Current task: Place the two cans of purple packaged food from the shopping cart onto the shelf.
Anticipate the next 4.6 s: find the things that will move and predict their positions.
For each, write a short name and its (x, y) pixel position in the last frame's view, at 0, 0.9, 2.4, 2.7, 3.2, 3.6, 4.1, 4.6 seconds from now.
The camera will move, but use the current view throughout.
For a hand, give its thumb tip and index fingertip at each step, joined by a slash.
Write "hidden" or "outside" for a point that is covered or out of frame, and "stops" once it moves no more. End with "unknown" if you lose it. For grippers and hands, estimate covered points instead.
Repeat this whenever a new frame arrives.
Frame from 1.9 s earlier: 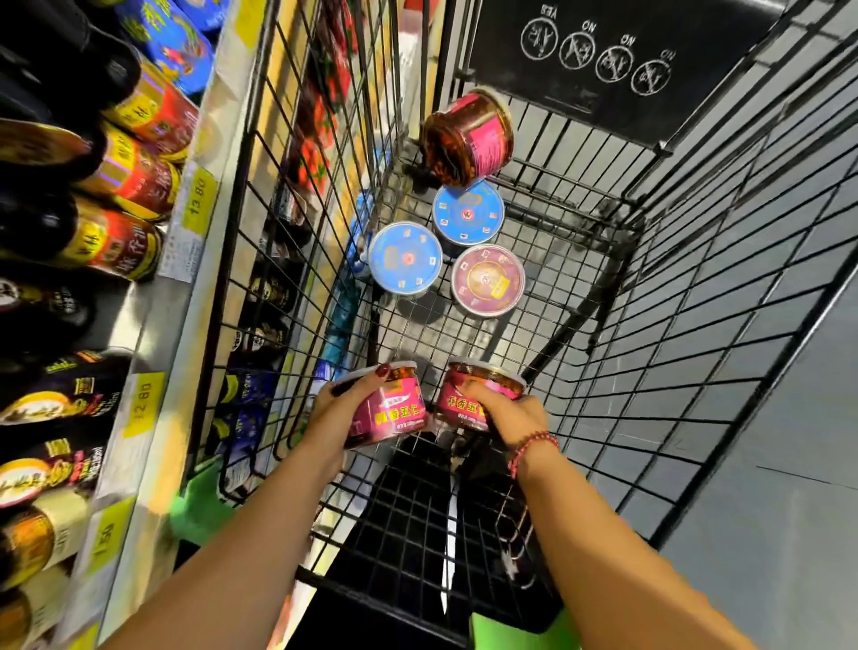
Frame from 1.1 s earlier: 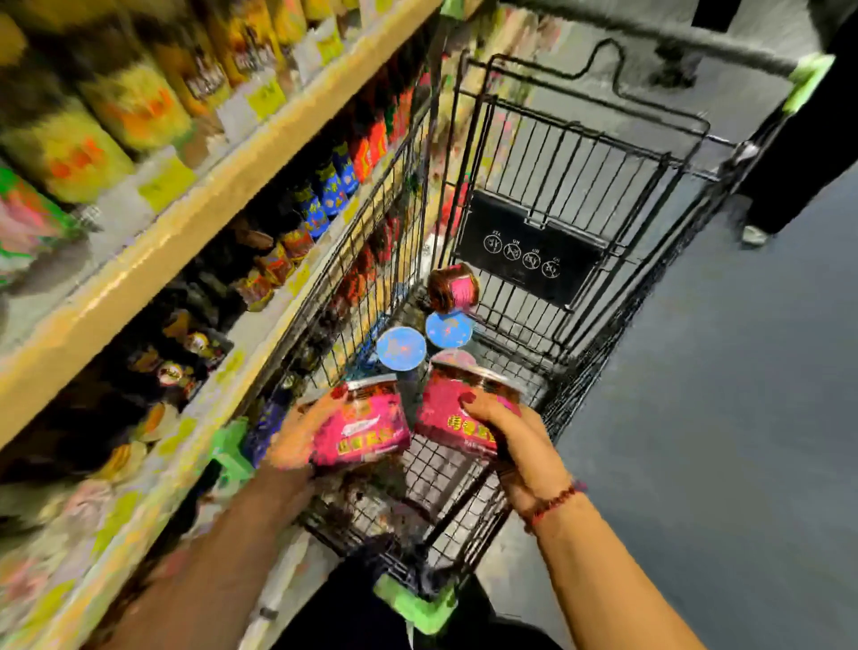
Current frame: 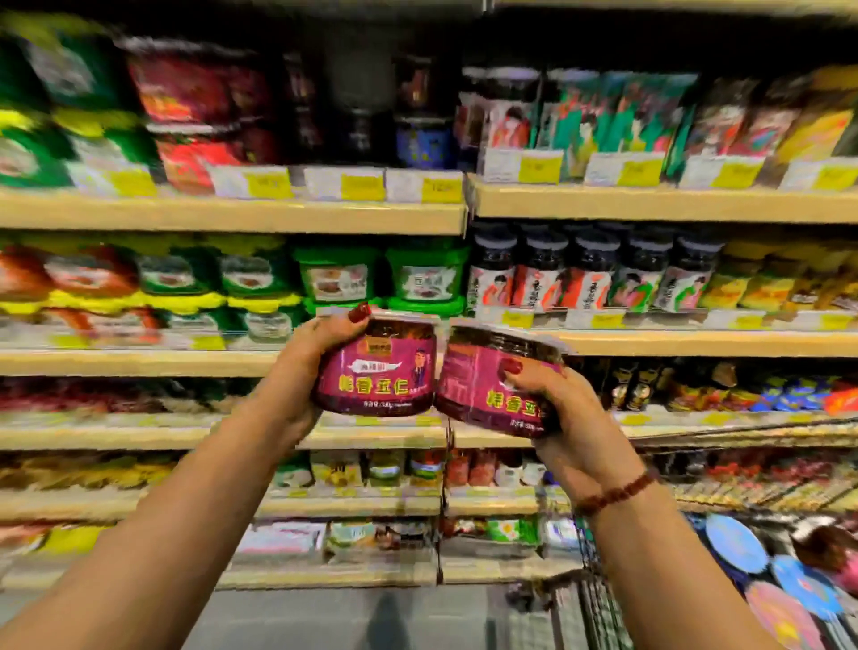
purple-label can with clear lid: (378, 365) (54, 54) (102, 60) (190, 65) (254, 63) (274, 82) (272, 79) (270, 76)
purple-label can with clear lid: (497, 379) (281, 80) (273, 145) stops
left hand: (389, 337)/(389, 336) (10, 33)/(71, 47) (70, 47)/(166, 53) (155, 31)/(235, 52) (235, 68)/(244, 68) (268, 145)/(247, 99) (280, 141)/(251, 98) (278, 138)/(253, 101)
right hand: (503, 390)/(486, 365) (285, 79)/(292, 82) (253, 129)/(295, 90) (218, 143)/(246, 99) (250, 117)/(293, 68) (276, 124)/(301, 83) (275, 112)/(301, 73) (268, 124)/(296, 98)

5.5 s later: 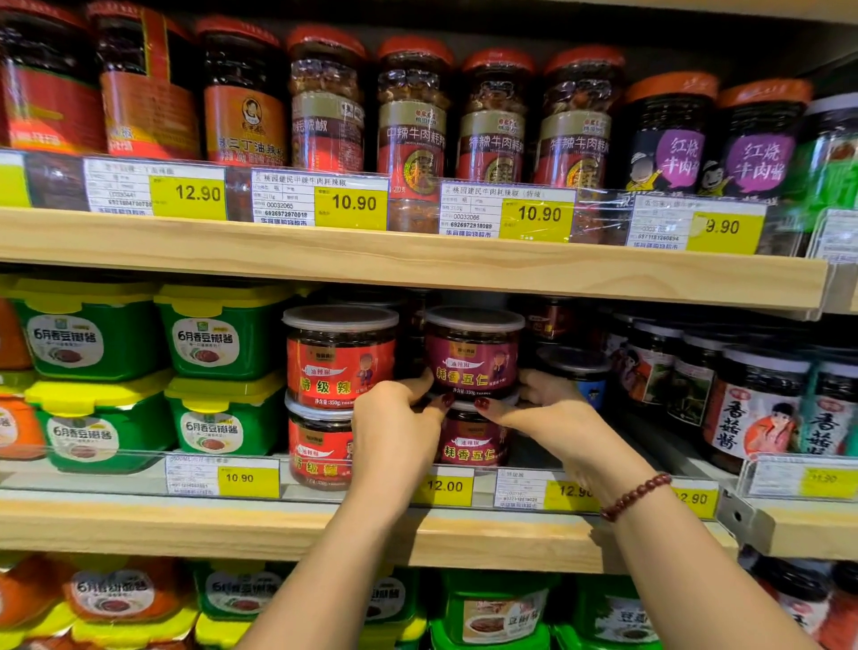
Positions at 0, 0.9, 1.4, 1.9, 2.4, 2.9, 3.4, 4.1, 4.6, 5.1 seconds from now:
left hand: (436, 393)/(423, 366) (564, 510)/(560, 461) outside outside outside outside outside outside outside outside
right hand: (476, 405)/(488, 372) (619, 565)/(625, 508) outside outside outside outside outside outside outside outside

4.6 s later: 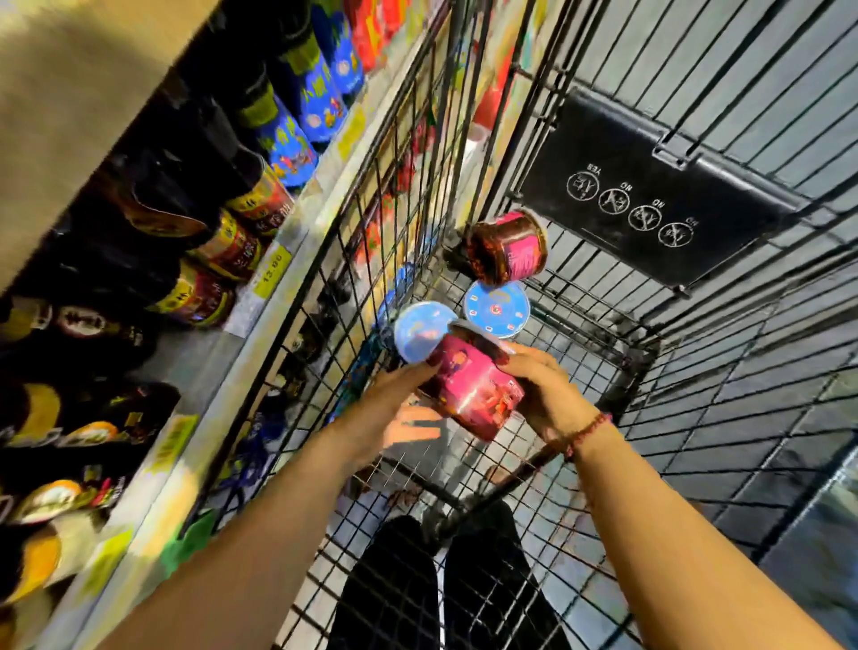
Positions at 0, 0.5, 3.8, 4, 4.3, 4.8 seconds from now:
purple-label can with clear lid: (473, 382) (446, 336) hidden hidden hidden hidden
left hand: (454, 364)/(450, 365) (438, 323)/(442, 331) unknown
right hand: (493, 374)/(484, 365) (491, 311)/(488, 308) unknown

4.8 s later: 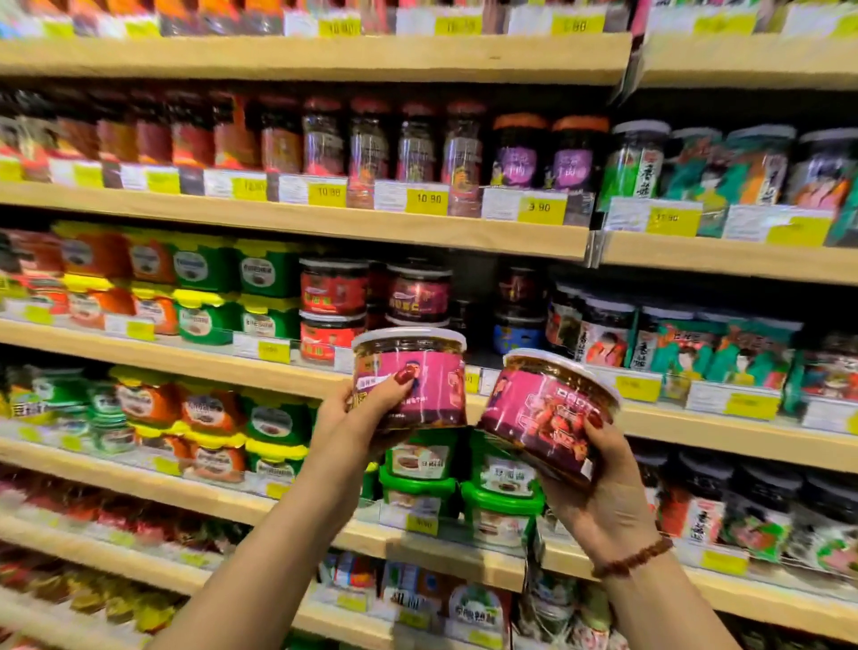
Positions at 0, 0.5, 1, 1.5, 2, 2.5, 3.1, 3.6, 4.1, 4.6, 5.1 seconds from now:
purple-label can with clear lid: (409, 379) (408, 309) (399, 296) (404, 305) (413, 315) (409, 321) (391, 325) stops
purple-label can with clear lid: (548, 415) (536, 328) (499, 307) (483, 301) (490, 302) (480, 303) (458, 299) (414, 288) (404, 278) (403, 275) (406, 290)
left hand: (411, 386)/(397, 378) (406, 316)/(383, 319) (416, 307)/(387, 308) (426, 318)/(387, 320) (430, 328)/(391, 337) (419, 347)/(381, 341) (399, 325)/(377, 306) (423, 305)/(438, 308) (415, 286)/(413, 295) (429, 280)/(396, 266) (408, 306)/(393, 289)
right hand: (592, 445)/(552, 392) (566, 362)/(536, 329) (516, 339)/(517, 308) (503, 322)/(497, 303) (513, 319)/(507, 303) (506, 329)/(505, 308) (494, 327)/(486, 304) (446, 313)/(438, 286) (431, 284)/(444, 285) (436, 291)/(438, 279) (436, 295)/(438, 284)

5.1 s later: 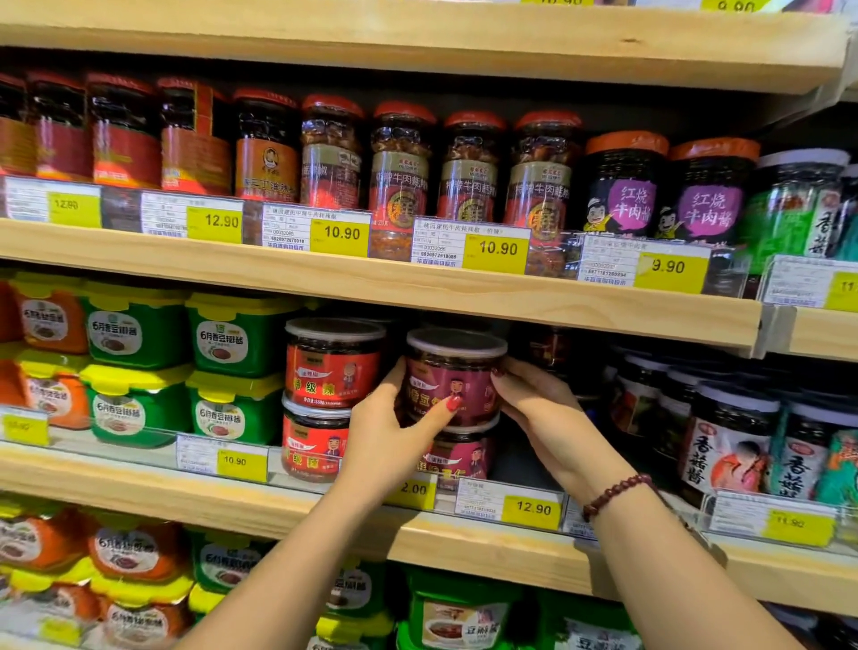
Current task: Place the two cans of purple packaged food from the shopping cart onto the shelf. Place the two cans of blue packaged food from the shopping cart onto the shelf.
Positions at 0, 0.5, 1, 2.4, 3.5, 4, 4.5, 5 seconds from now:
left hand: (452, 397)/(424, 367) (473, 411)/(422, 357) (455, 415)/(410, 359) (430, 411)/(407, 361) (562, 480)/(555, 448) outside unknown
right hand: (488, 378)/(483, 358) (480, 380)/(480, 366) (466, 401)/(469, 369) (462, 414)/(468, 380) (659, 541)/(655, 497) outside unknown

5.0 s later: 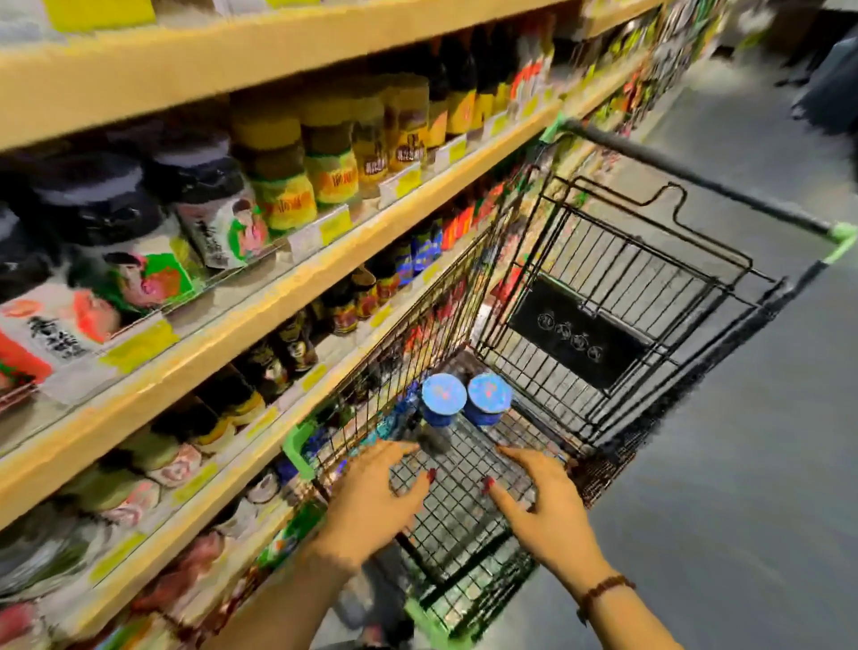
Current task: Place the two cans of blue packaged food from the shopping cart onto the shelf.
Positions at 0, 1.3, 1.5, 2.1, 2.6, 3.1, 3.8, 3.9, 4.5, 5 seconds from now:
blue-label can: (488, 398) (484, 400) (485, 399) (484, 392) (439, 420) (402, 448) (391, 443) (389, 437) (340, 422) (311, 491)
blue-label can: (442, 399) (442, 399) (442, 399) (442, 399) (442, 399) (443, 398) (441, 401) (441, 399) (435, 384) (422, 380)
left hand: (426, 468)/(421, 438) (453, 433)/(435, 429) (454, 433)/(437, 431) (484, 385)/(464, 372) (449, 407)/(436, 402) (415, 426)/(401, 442) (403, 419)/(389, 442) (399, 417)/(386, 437) (348, 424)/(350, 411) (362, 549)/(316, 474)
right hand: (485, 479)/(496, 444) (470, 411)/(481, 376) (471, 409)/(483, 379) unknown

